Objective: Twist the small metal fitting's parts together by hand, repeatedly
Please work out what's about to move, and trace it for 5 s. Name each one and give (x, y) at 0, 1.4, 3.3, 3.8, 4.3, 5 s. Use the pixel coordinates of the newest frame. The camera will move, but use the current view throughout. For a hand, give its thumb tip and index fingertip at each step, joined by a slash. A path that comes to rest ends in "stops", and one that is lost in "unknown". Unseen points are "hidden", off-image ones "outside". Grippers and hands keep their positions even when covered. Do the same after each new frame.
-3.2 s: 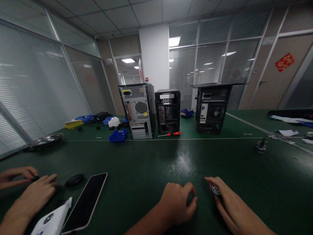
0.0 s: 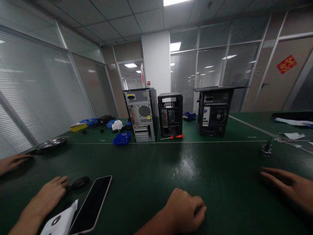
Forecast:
small round metal fitting: (265, 179) (205, 204) hidden hidden (264, 182) (230, 183)
left hand: (203, 212)/(201, 211) (201, 206)/(197, 199) (199, 201)/(202, 196) (199, 202)/(203, 198) (199, 203)/(203, 199) (205, 205)/(203, 201)
right hand: (266, 176)/(265, 171) (205, 209)/(201, 200) unknown

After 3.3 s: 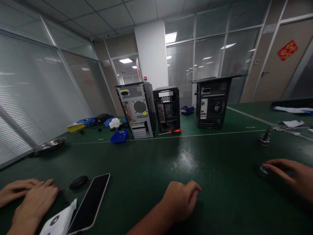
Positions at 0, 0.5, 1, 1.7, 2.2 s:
small round metal fitting: hidden hidden (262, 172) (228, 175) (206, 199)
left hand: (196, 195)/(200, 189) (196, 195)/(200, 191) (196, 196)/(200, 192) (202, 198)/(201, 194) (202, 199)/(198, 193)

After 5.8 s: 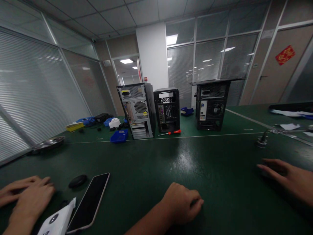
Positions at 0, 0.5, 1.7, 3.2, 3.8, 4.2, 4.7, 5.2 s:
small round metal fitting: (263, 172) (232, 176) (205, 203) (259, 170) (259, 170) (256, 167) (234, 170) (206, 204)
left hand: (201, 205)/(199, 205) (202, 204)/(201, 201) (206, 212)/(200, 207) (202, 208)/(200, 207) (202, 207)/(199, 206) (202, 207)/(200, 206) (202, 206)/(200, 205) (201, 203)/(195, 204)
right hand: (262, 168)/(265, 163) (237, 185)/(225, 168) (207, 207)/(204, 203) (260, 168)/(261, 165) (260, 166)/(261, 167) (255, 170)/(256, 162) (236, 178)/(229, 161) (209, 210)/(196, 196)

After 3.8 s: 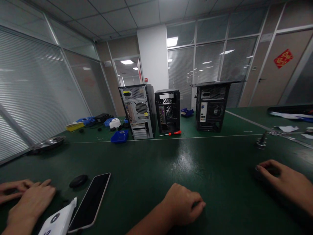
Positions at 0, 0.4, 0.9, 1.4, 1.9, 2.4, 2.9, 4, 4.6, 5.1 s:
small round metal fitting: (258, 171) (255, 168) (234, 171) (207, 203) (214, 190) (231, 180) (246, 172) (262, 175) (259, 173) hidden
left hand: (203, 207)/(200, 206) (202, 207)/(200, 206) (203, 206)/(201, 205) (202, 203)/(196, 204) (201, 206)/(202, 199) (206, 210)/(196, 209) (205, 207)/(206, 202) (205, 207)/(205, 205) (204, 208)/(202, 208) (204, 209)/(201, 208)
right hand: (260, 167)/(260, 168) (254, 171)/(256, 164) (236, 178)/(229, 162) (210, 210)/(197, 196) (218, 202)/(208, 187) (204, 210)/(206, 208) (239, 172)/(237, 170) (260, 169)/(262, 167) (261, 169)/(259, 165) unknown

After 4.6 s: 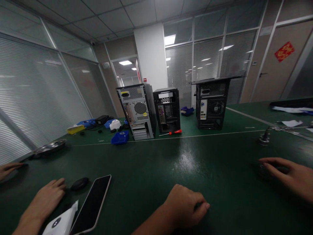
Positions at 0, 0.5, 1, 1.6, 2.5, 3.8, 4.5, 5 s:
small round metal fitting: (264, 170) hidden hidden (257, 174) (255, 173) hidden (219, 184) hidden
left hand: (207, 209)/(204, 208) (207, 209)/(204, 208) (208, 210)/(204, 209) (208, 210)/(204, 208) (208, 210)/(204, 209) (208, 208)/(203, 201) (204, 204)/(202, 197) (216, 220)/(209, 210)

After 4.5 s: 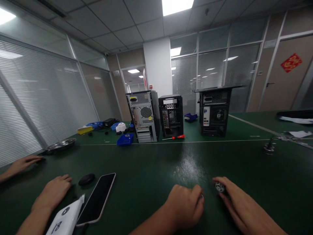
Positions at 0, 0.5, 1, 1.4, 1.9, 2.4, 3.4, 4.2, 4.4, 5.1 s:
small round metal fitting: (220, 187) hidden hidden hidden hidden (270, 178) (267, 175) (267, 175) (265, 173) (233, 201)
left hand: (203, 204)/(202, 197) (215, 219)/(208, 211) (210, 206)/(196, 199) (207, 204)/(197, 200) (206, 205)/(198, 205) (207, 207)/(196, 207) (207, 207)/(197, 208) (207, 206)/(197, 206) (207, 206)/(197, 206) (213, 207)/(203, 201)
right hand: (222, 201)/(214, 183) (214, 220)/(212, 212) (225, 191)/(223, 188) (261, 170)/(259, 174) (266, 171)/(260, 173) (270, 171)/(267, 164) (268, 174)/(266, 170) (268, 175)/(261, 167) (262, 175)/(258, 165) (237, 206)/(220, 185)

